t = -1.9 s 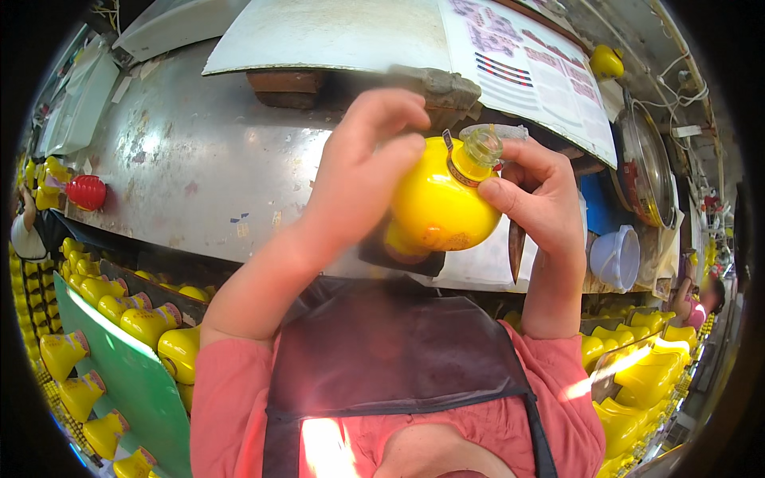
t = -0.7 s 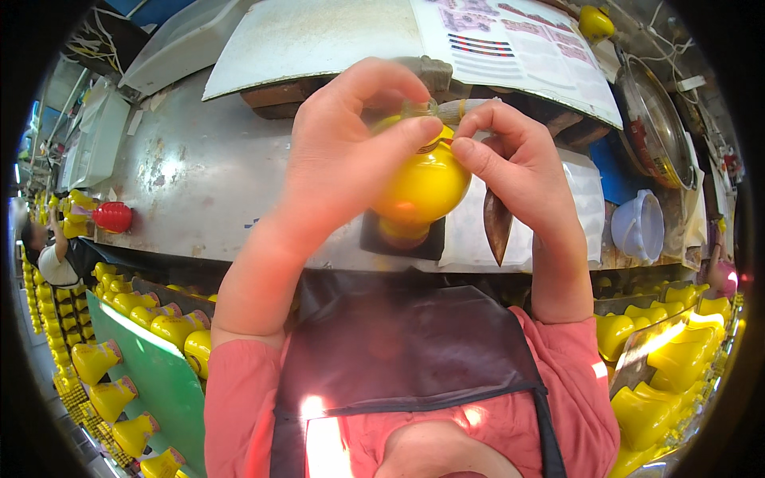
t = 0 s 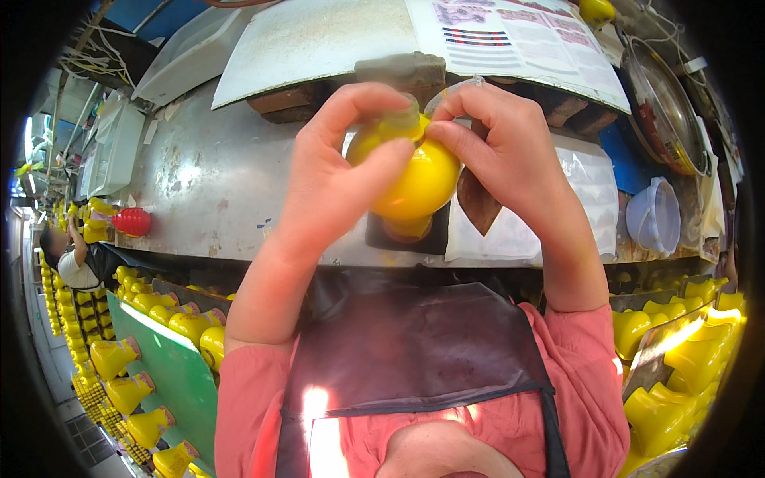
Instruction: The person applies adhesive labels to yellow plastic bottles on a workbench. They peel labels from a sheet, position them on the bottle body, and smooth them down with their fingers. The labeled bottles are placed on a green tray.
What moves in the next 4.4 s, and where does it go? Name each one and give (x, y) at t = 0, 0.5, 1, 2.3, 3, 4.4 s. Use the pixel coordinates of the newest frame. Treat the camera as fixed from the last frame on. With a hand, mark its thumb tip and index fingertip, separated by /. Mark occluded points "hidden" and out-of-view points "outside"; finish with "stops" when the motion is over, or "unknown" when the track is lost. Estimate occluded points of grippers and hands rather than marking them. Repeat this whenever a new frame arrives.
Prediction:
yellow vase-shaped bottle: (406, 171) (402, 166) (403, 164) (410, 154) stops
brown leaf-shaped scraper: (479, 191) (486, 198) (478, 174) (482, 182) (467, 170) (476, 172)
dark patterned label strip: (416, 141) (417, 150) (401, 143) (418, 116) (412, 114) (411, 119)
left hand: (408, 145)/(402, 106) (403, 136)/(392, 115) (384, 140)/(391, 87) (402, 118)/(403, 74) (397, 113)/(405, 72) (395, 119)/(403, 72)
right hand: (439, 127)/(446, 118) (455, 130)/(442, 113) (427, 126)/(419, 107) (442, 109)/(429, 98) (431, 102)/(436, 100) (435, 113)/(446, 104)

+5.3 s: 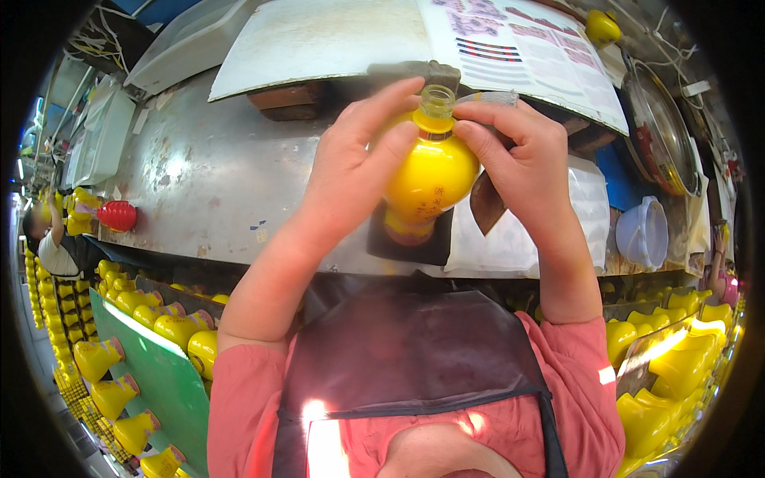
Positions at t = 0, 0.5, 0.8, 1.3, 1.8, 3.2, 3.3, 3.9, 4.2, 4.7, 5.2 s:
dark patterned label strip: (434, 135) (438, 132) (440, 132) (441, 132) (443, 131) (417, 121) (416, 121) (417, 122) (418, 125) (423, 126) (428, 127)
left hand: (411, 130)/(417, 93) (418, 126)/(422, 77) (423, 127)/(426, 79) (424, 128)/(427, 80) (428, 130)/(429, 83) (408, 102)/(418, 71) (406, 106)/(416, 71) (406, 119)/(422, 75) (407, 122)/(428, 85) (414, 122)/(427, 79) (412, 125)/(433, 87)
right hand: (466, 124)/(459, 108) (461, 126)/(464, 124) (461, 123)/(463, 122) (460, 125)/(462, 119) (464, 119)/(460, 111) (442, 116)/(435, 106) (440, 115)/(434, 104) (444, 117)/(444, 100) (441, 121)/(446, 104) (433, 118)/(438, 105) (444, 118)/(441, 116)

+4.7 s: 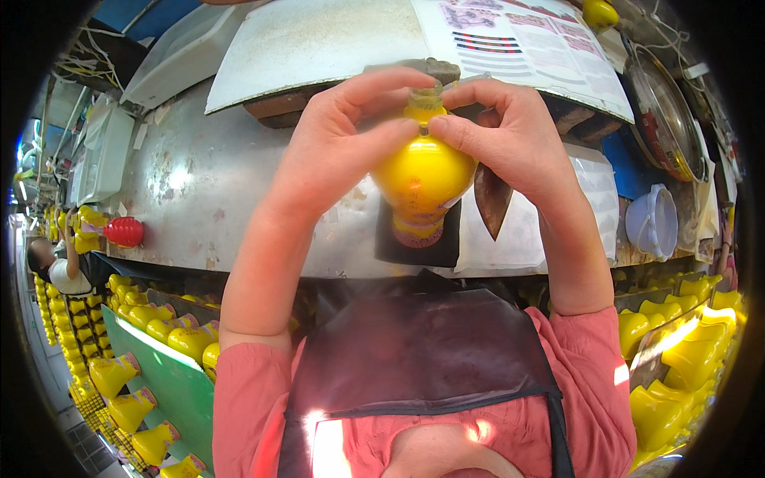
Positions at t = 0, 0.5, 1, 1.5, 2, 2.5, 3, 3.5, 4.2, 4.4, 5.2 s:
dark patterned label strip: (423, 129) (428, 130) (429, 129) (428, 128) (428, 127) (433, 128) (437, 120) stops
left hand: (413, 126)/(424, 79) (412, 129)/(431, 88) (416, 126)/(427, 79) (416, 126)/(427, 79) (413, 126)/(423, 79) (418, 129)/(424, 81) (428, 120)/(428, 79) (423, 121)/(423, 73) (422, 120)/(425, 80) (424, 123)/(424, 77) (415, 111)/(430, 74)
right hand: (433, 121)/(438, 105) (445, 120)/(441, 117) (454, 121)/(459, 114) (450, 118)/(454, 114) (451, 111)/(453, 104) (447, 115)/(449, 109) (453, 112)/(449, 109) (446, 110)/(444, 104) (445, 113)/(443, 106) (445, 112)/(443, 106) (452, 111)/(448, 103)

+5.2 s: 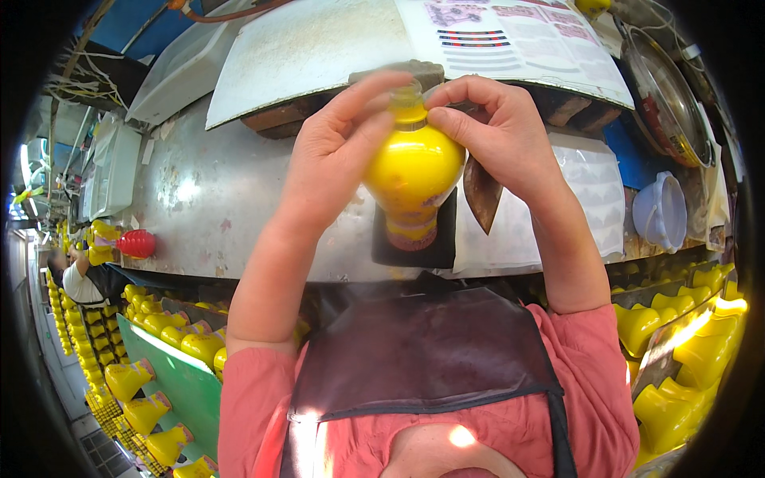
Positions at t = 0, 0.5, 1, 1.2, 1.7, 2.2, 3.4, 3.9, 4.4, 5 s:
yellow vase-shaped bottle: (411, 165) (410, 173) (408, 184) (409, 185) (411, 191) (409, 196) (406, 213) (409, 211) stops
brown leaf-shaped scraper: (482, 189) (486, 198) (467, 215) (466, 219) (480, 224) (477, 248) (462, 301) (455, 304) (476, 261) (476, 253)
dark patterned label strip: (412, 125) (408, 133) (411, 140) (412, 140) (409, 149) (410, 161) (417, 179) (411, 179) (406, 180) (404, 182)
left hand: (393, 117)/(406, 78) (394, 129)/(404, 82) (397, 134)/(410, 88) (397, 136)/(412, 92) (396, 145)/(413, 98) (388, 144)/(406, 107) (410, 173)/(399, 150) (407, 174)/(400, 146) (384, 176)/(386, 123) (391, 178)/(395, 125)
right hand: (433, 112)/(429, 105) (427, 123)/(436, 107) (433, 137)/(442, 128) (435, 136)/(443, 129) (428, 150)/(452, 137) (459, 168)/(449, 141) (441, 236)/(422, 219) (441, 236)/(420, 222) (436, 180)/(431, 144) (425, 180)/(421, 146)

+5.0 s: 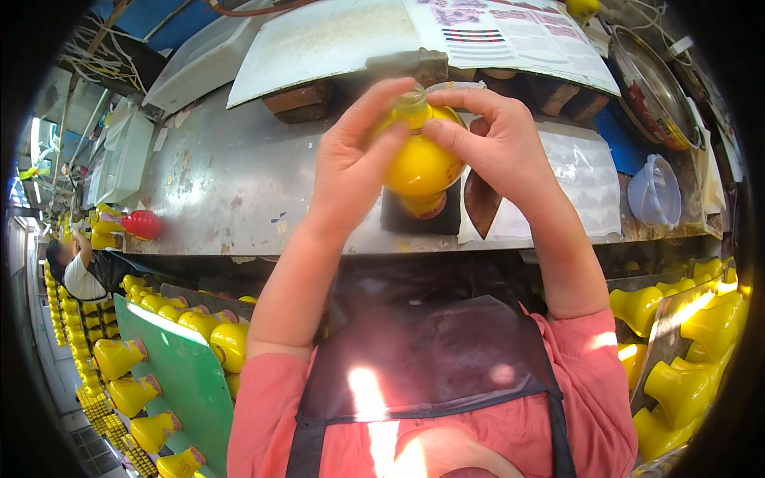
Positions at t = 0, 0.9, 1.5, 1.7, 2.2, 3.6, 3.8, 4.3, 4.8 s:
brown leaf-shaped scraper: (482, 197) (459, 244) (480, 198) (483, 199) (479, 202) (474, 241) (468, 242) (469, 242) (476, 219)
left hand: (406, 125)/(409, 84) (413, 115)/(408, 99) (402, 132)/(405, 86) (404, 136)/(405, 87) (388, 101)/(410, 92) (411, 117)/(404, 99) (415, 118)/(404, 98) (413, 117)/(409, 101) (420, 125)/(412, 107)
right hand: (434, 126)/(430, 107) (436, 174)/(422, 156) (431, 125)/(433, 107) (427, 129)/(430, 110) (450, 126)/(445, 111) (447, 168)/(437, 149) (441, 173)/(429, 157) (448, 176)/(431, 158) (454, 152)/(442, 133)

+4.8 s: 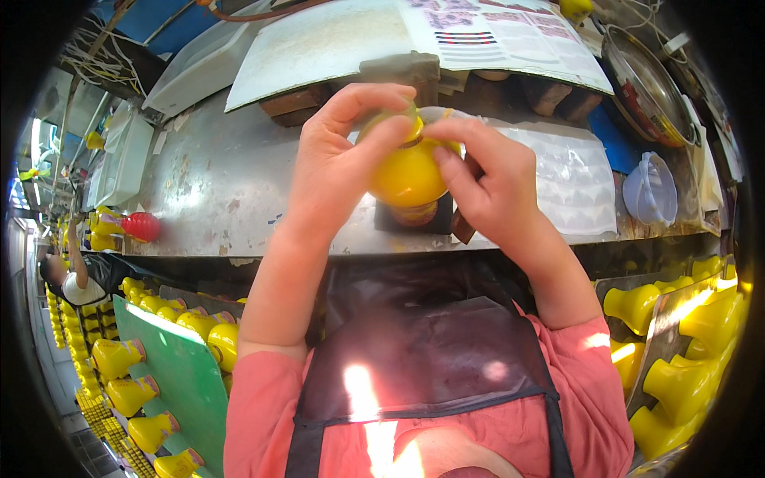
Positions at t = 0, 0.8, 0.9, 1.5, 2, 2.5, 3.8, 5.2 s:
yellow vase-shaped bottle: (409, 159) (407, 159) (407, 158) (412, 150) (409, 138) (410, 136) (405, 140) (409, 145)
brown leaf-shaped scraper: (465, 216) (475, 209) (475, 208) (469, 182) (477, 157) (473, 155) (448, 175) (462, 100)
dark patterned label strip: (414, 140) (409, 134) (410, 132) (417, 113) (410, 102) (412, 102) (412, 106) (414, 110)
left hand: (409, 125)/(401, 108) (386, 138)/(396, 84) (390, 134)/(398, 86) (409, 95)/(403, 81) (393, 86)/(403, 63) (399, 98)/(408, 68) (400, 103)/(412, 73) (400, 109)/(408, 79)
right hand: (443, 151)/(430, 132) (453, 136)/(439, 123) (450, 136)/(440, 122) (421, 115)/(428, 97) (432, 95)/(431, 88) (427, 95)/(431, 87) (436, 117)/(419, 96) (467, 91)/(457, 61)

